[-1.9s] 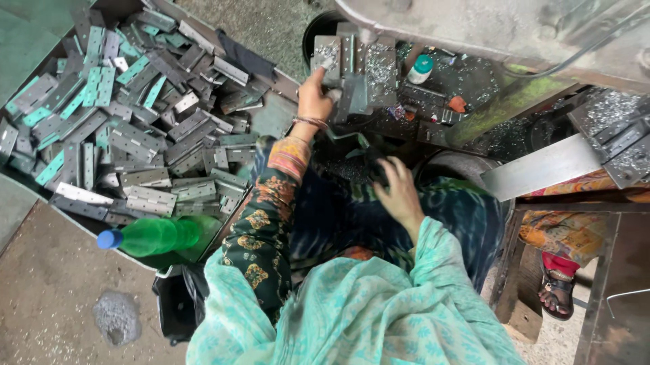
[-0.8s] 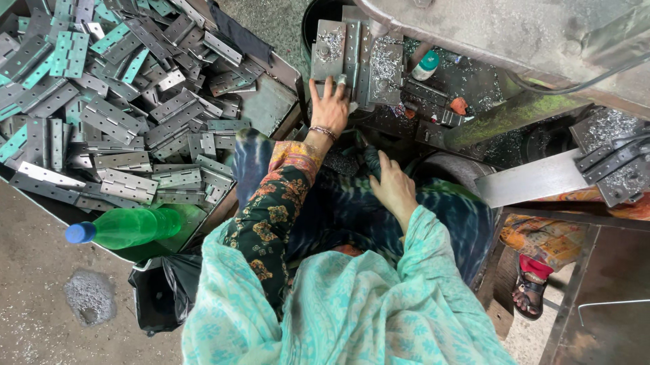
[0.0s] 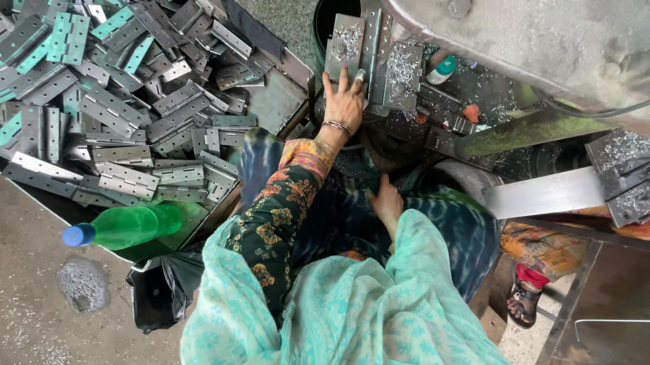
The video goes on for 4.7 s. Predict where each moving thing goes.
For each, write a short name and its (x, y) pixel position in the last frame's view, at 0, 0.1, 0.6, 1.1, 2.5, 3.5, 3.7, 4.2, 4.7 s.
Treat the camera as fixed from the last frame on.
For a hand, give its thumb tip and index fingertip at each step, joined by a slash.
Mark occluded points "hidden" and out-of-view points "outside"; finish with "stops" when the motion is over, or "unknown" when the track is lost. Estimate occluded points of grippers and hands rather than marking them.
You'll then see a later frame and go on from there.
steel butt hinge: (375, 46) (377, 43) (377, 44) (375, 43) (383, 39) (370, 89) (379, 100) (378, 89) (372, 76)
bent metal lever with wrapped grip: (372, 182) (376, 174) (375, 178) (372, 180) (377, 179) (376, 165) (388, 160) (383, 158) (378, 156)
left hand: (360, 99)/(365, 80) (362, 92)/(363, 79) (365, 84)/(365, 72) (364, 89)/(366, 74) (368, 75)/(369, 57) (358, 115)/(362, 101) (360, 115)/(363, 102) (356, 87)/(354, 67) (372, 102)/(362, 95)
right hand: (368, 191)/(385, 173) (374, 186)/(389, 170) (370, 184)/(388, 168) (364, 187)/(381, 174) (366, 186)/(382, 173) (371, 177)/(389, 170) (388, 152)/(399, 139) (387, 114)/(388, 98) (374, 163)/(387, 138)

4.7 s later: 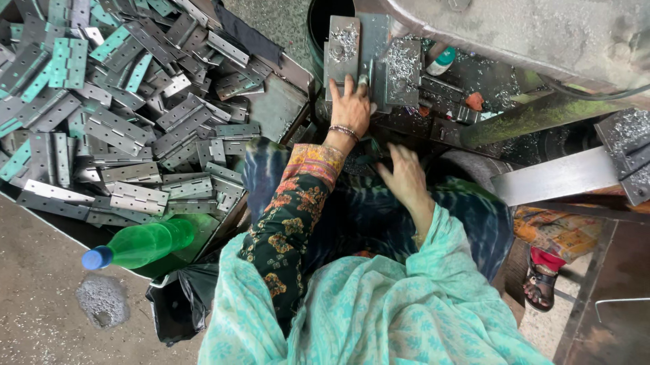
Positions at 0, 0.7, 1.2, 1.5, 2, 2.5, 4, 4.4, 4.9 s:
steel butt hinge: (372, 79) (375, 69) (375, 58) (378, 51) (382, 40) (382, 38) hidden hidden hidden
steel butt hinge: (224, 174) (224, 174) (224, 174) (224, 174) (224, 174) hidden (232, 159) (292, 74) (379, 55)
bent metal lever with wrapped grip: (382, 158) (383, 172) (378, 178) (379, 182) (387, 171) (383, 180) (392, 166) (387, 167) (386, 168)
left hand: (373, 105)/(362, 99) (372, 94)/(366, 81) (373, 87)/(366, 77) (373, 75)/(369, 68) (377, 83)/(372, 70) (379, 81)/(375, 60) (232, 161)/(246, 155) (277, 84)/(280, 58) (363, 92)/(368, 70)
right hand: (378, 167)/(390, 141) (382, 190)/(396, 160) (376, 189)/(390, 161) (376, 191)/(392, 165) (384, 187)/(397, 160) (378, 186)/(393, 161) (386, 178)/(396, 150) (385, 182)/(398, 153) (382, 183)/(398, 154)

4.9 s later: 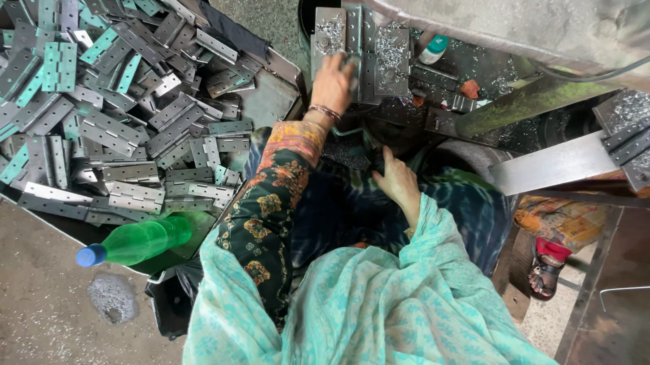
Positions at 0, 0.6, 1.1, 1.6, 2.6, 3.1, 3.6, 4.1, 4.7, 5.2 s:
steel butt hinge: (361, 46) (358, 43) (354, 38) (354, 41) (357, 42) (357, 43) (362, 37) (356, 74) (358, 91) (374, 95)
bent metal lever with wrapped grip: (377, 160) (375, 161) (369, 171) (372, 171) (373, 166) (370, 174) (371, 172) (374, 166) (374, 168) (380, 166)
left hand: (350, 85)/(353, 63) (358, 95)/(362, 81) (360, 92)/(358, 73) (361, 82)/(359, 66) (353, 76)/(355, 64) (360, 80)/(354, 69) (359, 71)/(355, 57) (356, 110)/(350, 97) (351, 117)/(351, 102) (356, 90)/(350, 84)
right hand: (374, 175)/(388, 145) (374, 177)/(388, 146) (366, 178)/(380, 153) (368, 180)/(382, 155) (373, 181)/(387, 154) (367, 180)/(384, 155) (365, 178)/(378, 158) (371, 178)/(385, 151) (371, 178)/(387, 152) (386, 133)/(398, 116)

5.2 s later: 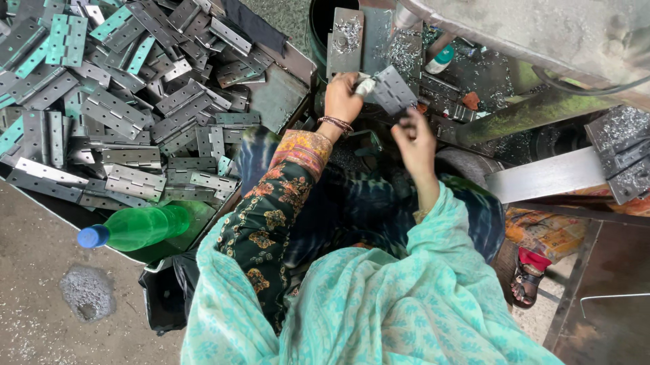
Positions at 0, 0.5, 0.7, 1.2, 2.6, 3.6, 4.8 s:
steel butt hinge: (392, 90) (379, 85) (375, 79) (378, 71) (377, 50) (382, 29) hidden
steel butt hinge: (214, 185) (214, 185) (214, 185) (214, 185) (214, 185) (214, 185) (213, 165)
bent metal lever with wrapped grip: (387, 162) (387, 162) (386, 162) (385, 161) (376, 170) (385, 168) (380, 153)
left hand: (369, 85)/(364, 79) (350, 71)/(352, 56) (355, 78)/(356, 63) (372, 94)/(368, 88) (373, 78)/(370, 64) (380, 74)/(374, 59) (217, 168)/(227, 156)
right hand: (395, 130)/(408, 115) (389, 106)/(387, 96) (368, 116)/(368, 95) (381, 176)/(395, 145) (371, 178)/(387, 155) (380, 177)/(397, 155) (377, 163)/(393, 143)

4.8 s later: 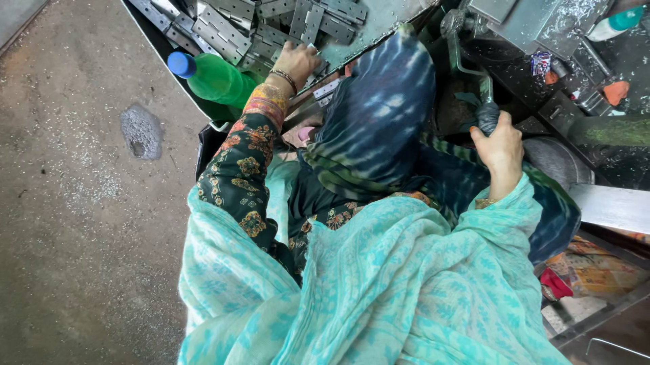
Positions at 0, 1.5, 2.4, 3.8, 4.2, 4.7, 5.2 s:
steel butt hinge: (310, 61) (307, 24) outside outside outside outside outside
bent metal lever with wrapped grip: (489, 118) (486, 119) (484, 124) (459, 136) (466, 134) (473, 129) (459, 135)
left hand: (303, 70)/(317, 62) (298, 36)/(302, 18) (488, 43)/(500, 23) (506, 25)/(508, 12) (517, 10)/outside (515, 20)/outside (508, 17)/outside
right hand: (472, 129)/(499, 114) (469, 130)/(496, 116) (462, 139)/(493, 119) (440, 143)/(466, 129) (451, 143)/(478, 130) (455, 140)/(482, 128) (445, 141)/(470, 130)

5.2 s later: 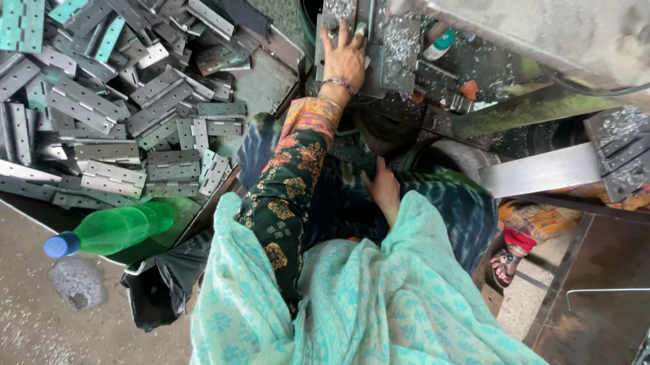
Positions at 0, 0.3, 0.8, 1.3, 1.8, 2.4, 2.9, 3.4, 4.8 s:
steel butt hinge: (371, 22) (364, 52) (366, 75) (404, 80) (367, 68) (373, 49) (368, 36) (371, 20) (374, 13)
bent metal lever with wrapped grip: (369, 167) (375, 161) (374, 158) (378, 150) (378, 150) (371, 163) (367, 163) (367, 160) (375, 160)
left hand: (362, 59)/(363, 39) (355, 88)/(351, 82) (356, 99)/(361, 81) (380, 73)/(376, 69) (369, 97)/(358, 71) (366, 76)/(362, 61) (367, 65)/(360, 55) (360, 53)/(361, 40) (363, 63)/(363, 41)
right hand: (363, 172)/(380, 154) (369, 170)/(386, 152) (369, 165)/(386, 151) (405, 93)/(413, 82) (374, 120)/(381, 95) (362, 171)/(377, 148) (362, 173)/(378, 147) (361, 173)/(378, 148) (371, 168)/(388, 140)

